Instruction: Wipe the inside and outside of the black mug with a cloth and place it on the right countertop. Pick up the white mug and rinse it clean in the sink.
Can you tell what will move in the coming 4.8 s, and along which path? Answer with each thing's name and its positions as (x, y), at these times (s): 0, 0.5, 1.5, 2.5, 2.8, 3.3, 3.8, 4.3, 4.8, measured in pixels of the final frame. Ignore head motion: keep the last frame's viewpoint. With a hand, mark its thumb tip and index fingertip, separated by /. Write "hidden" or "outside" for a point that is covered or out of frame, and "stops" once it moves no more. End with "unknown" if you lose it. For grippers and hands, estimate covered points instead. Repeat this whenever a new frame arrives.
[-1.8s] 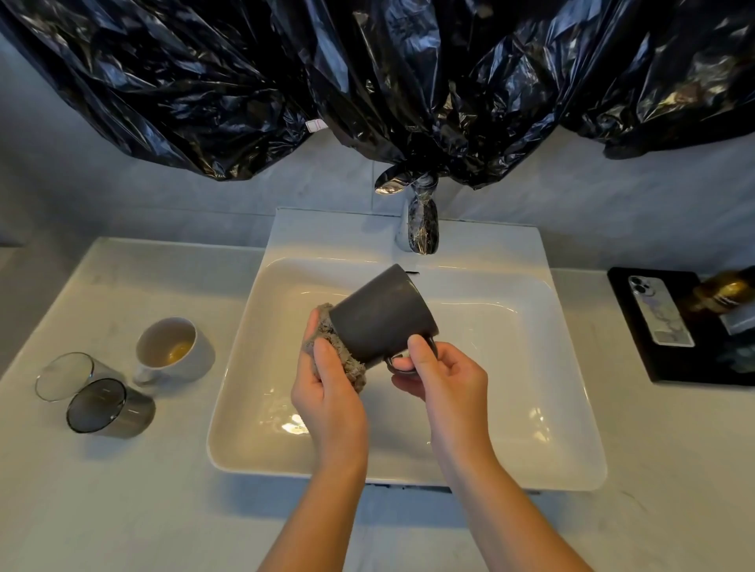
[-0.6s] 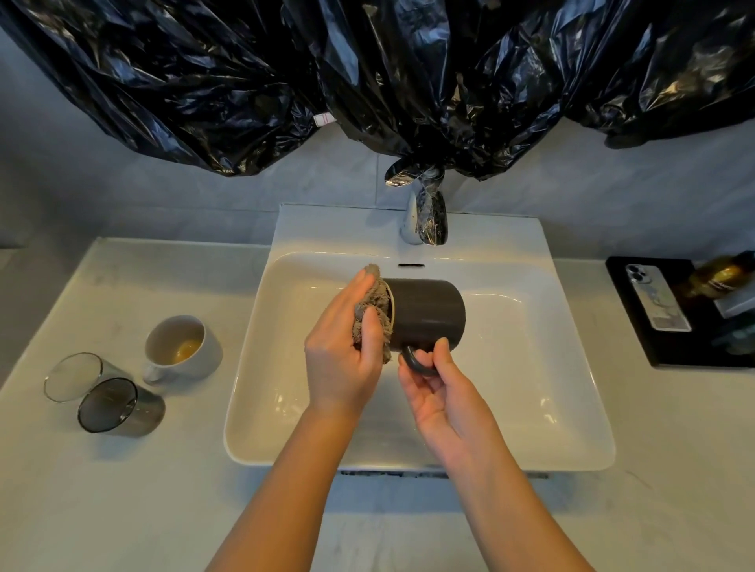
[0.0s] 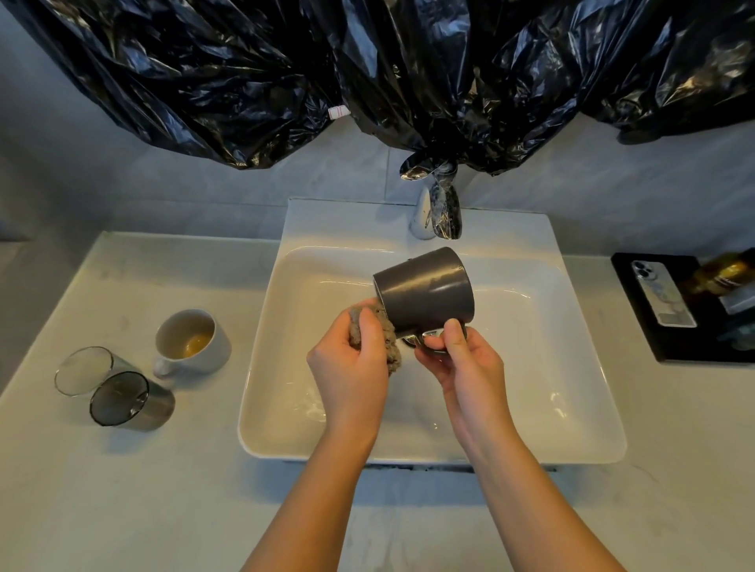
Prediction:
black mug: (425, 294) (424, 293) (536, 324) (635, 362) (626, 365) (617, 364) (628, 365) stops
gray cloth: (377, 335) (366, 346) (486, 348) (568, 389) (564, 398) (559, 400) (504, 385) (232, 435) (181, 433)
left hand: (364, 310)/(387, 334) (358, 321)/(377, 310) (461, 323)/(485, 317) (533, 359)/(554, 355) (530, 370)/(551, 367) (528, 370)/(545, 367) (467, 357)/(487, 351) (190, 412)/(212, 400) (181, 412)/(188, 409)
right hand: (447, 325)/(427, 333) (443, 324)/(420, 333) (559, 361)/(534, 366) (634, 388)/(644, 403) (627, 393)/(632, 403) (618, 398)/(627, 397) (557, 400)/(553, 383) (306, 419)/(317, 416) (281, 421)/(304, 431)

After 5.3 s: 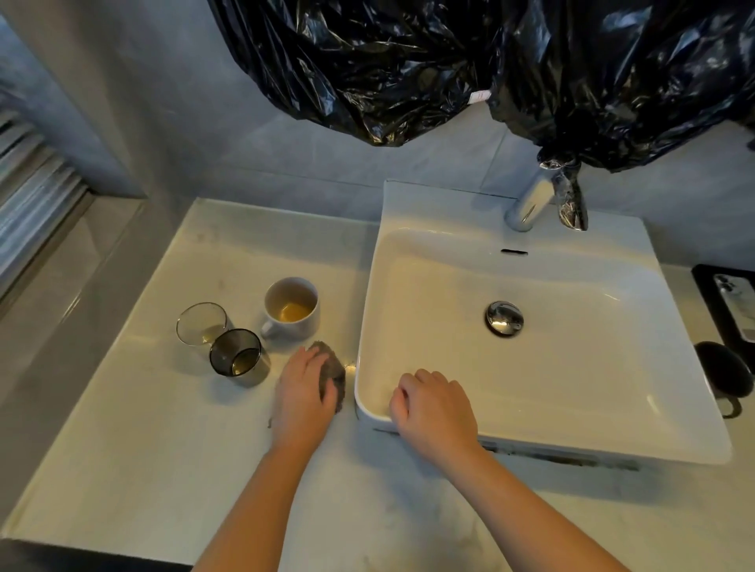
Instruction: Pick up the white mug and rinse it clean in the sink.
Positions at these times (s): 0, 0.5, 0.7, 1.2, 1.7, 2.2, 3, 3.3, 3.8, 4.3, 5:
gray cloth: (327, 375) (312, 380) stops
white mug: (293, 308) (293, 308) (299, 300) (298, 285) (457, 338) (543, 354) (514, 323) (516, 325) (516, 317) (547, 275) (546, 263)
chrome faucet handle: (554, 156) (554, 156) (554, 156) (554, 156) (554, 156) (554, 156) (554, 156) (554, 156) (554, 156) (551, 157) (569, 139)
left hand: (330, 378)/(323, 350) (321, 321)/(279, 268) (317, 314)/(273, 266) (331, 293)/(274, 261) (507, 357)/(440, 284) (517, 345)/(537, 302) (553, 314)/(503, 291) (524, 300)/(508, 307) (534, 299)/(517, 300) (560, 186)/(550, 175) (508, 235)/(511, 203)
right hand: (400, 385)/(406, 399) (404, 386)/(404, 395) (404, 387)/(404, 394) (404, 387)/(404, 395) (501, 322)/(473, 320) (586, 329)/(549, 339) (572, 310)/(556, 317) (558, 310)/(569, 331) (547, 325)/(556, 335) (576, 289)/(557, 305) (575, 280)/(555, 295)

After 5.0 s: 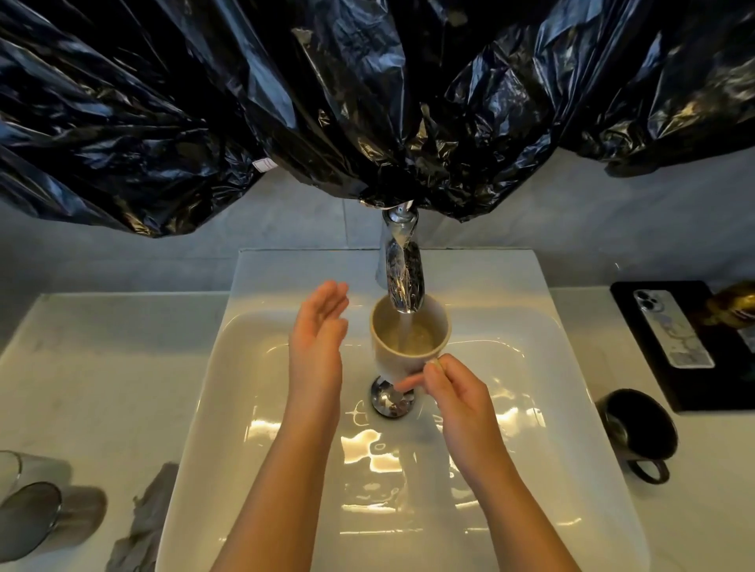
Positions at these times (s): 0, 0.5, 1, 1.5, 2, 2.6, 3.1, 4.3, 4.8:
white mug: (409, 336) (399, 350) (398, 360) (400, 366) (396, 370) (396, 373) (411, 358) (412, 363) (404, 374)
left hand: (340, 321)/(339, 281) (371, 334)/(393, 341) (381, 413)/(398, 402) (395, 418)/(409, 407) (370, 419)/(405, 401) (377, 406)/(411, 384) (394, 409)/(405, 397) (395, 439)/(412, 427) (382, 411)/(419, 385)
right hand: (431, 364)/(407, 388) (431, 361)/(425, 390) (424, 374)/(439, 402) (413, 364)/(436, 322) (411, 370)/(425, 328) (414, 374)/(419, 332) (425, 370)/(423, 331) (432, 362)/(419, 346) (423, 368)/(423, 338)

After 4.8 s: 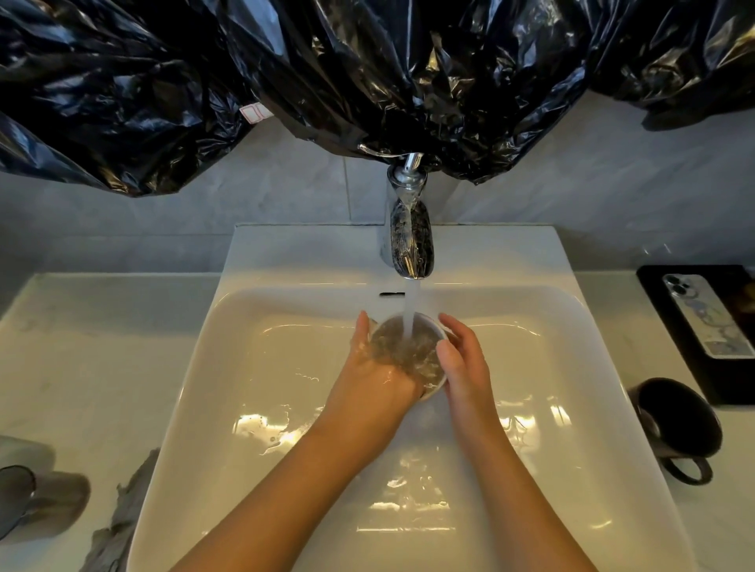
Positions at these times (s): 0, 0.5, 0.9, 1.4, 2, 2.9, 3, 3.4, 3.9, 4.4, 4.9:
left hand: (385, 397)/(427, 368) (384, 397)/(411, 351) (412, 399)/(437, 378) (396, 408)/(411, 393) (383, 407)/(415, 389) (399, 373)/(424, 359) (401, 379)/(431, 364) (412, 376)/(431, 348) (397, 405)/(408, 375) (377, 413)/(402, 399) (399, 406)/(426, 395)
right hand: (432, 347)/(432, 316) (425, 355)/(432, 314) (433, 345)/(437, 312) (433, 349)/(419, 321) (437, 348)/(416, 339) (426, 360)/(416, 328) (424, 359)/(419, 327) (423, 364)/(418, 324) (427, 362)/(420, 323) (430, 356)/(420, 321) (457, 337)/(448, 342)

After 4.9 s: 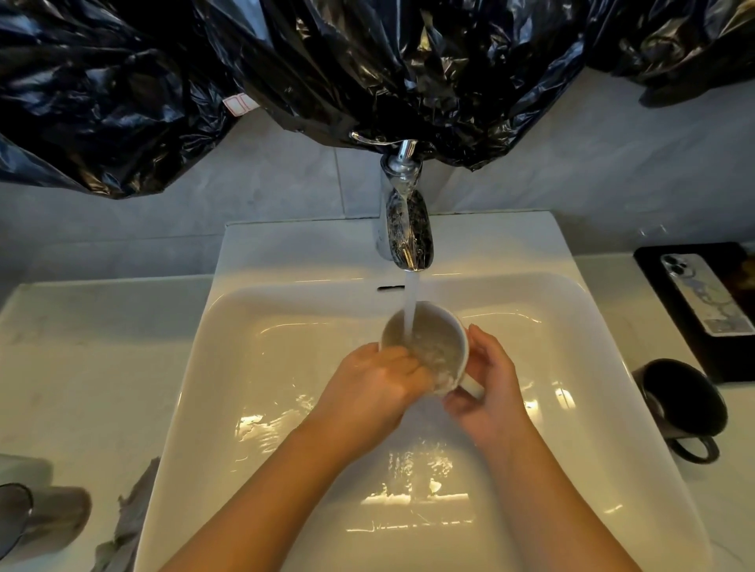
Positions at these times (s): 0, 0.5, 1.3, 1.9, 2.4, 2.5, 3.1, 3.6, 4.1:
white mug: (425, 347) (419, 351) (408, 326) (398, 334) (414, 333) (412, 331) (405, 335) (410, 338) (407, 348)
left hand: (404, 401)/(431, 389) (428, 373)/(432, 363) (417, 345)/(412, 350) (381, 325)/(399, 319) (395, 317)/(408, 316) (403, 322)/(417, 329) (375, 311)/(403, 308) (393, 326)/(413, 328) (409, 335)/(430, 329)
right hand: (460, 329)/(451, 334) (441, 326)/(420, 325) (435, 302)/(419, 289) (417, 326)/(415, 294) (436, 314)/(433, 285) (436, 308)/(427, 295) (429, 319)/(425, 283) (433, 307)/(422, 294) (428, 312)/(415, 318)

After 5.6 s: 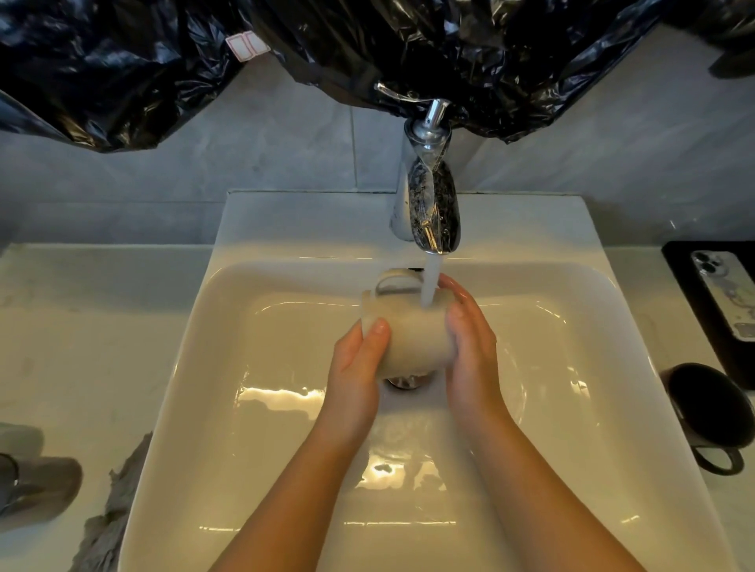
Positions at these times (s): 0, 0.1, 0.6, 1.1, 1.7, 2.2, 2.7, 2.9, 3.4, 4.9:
white mug: (409, 330) (405, 332) (395, 324) (436, 342) (416, 325) (435, 315) (445, 311) (417, 314) (431, 341) (438, 334)
chrome faucet handle: (406, 96) (406, 96) (406, 96) (406, 96) (406, 96) (406, 96) (406, 96) (406, 96) (406, 96) (388, 127)
left hand: (384, 321)/(408, 315) (376, 311)/(395, 303) (340, 312)/(381, 301) (392, 317)/(426, 314) (442, 349)/(440, 366) (447, 357)/(463, 344) (459, 368)/(413, 265) (443, 354)/(403, 284) (384, 288)/(426, 319) (355, 240)/(373, 160)
right hand: (446, 305)/(431, 276) (447, 304)/(429, 274) (442, 309)/(427, 275) (466, 322)/(457, 287) (457, 293)/(428, 289) (475, 300)/(437, 298) (476, 290)/(424, 287) (471, 290)/(433, 290) (478, 305)/(479, 340) (462, 335)/(500, 370)

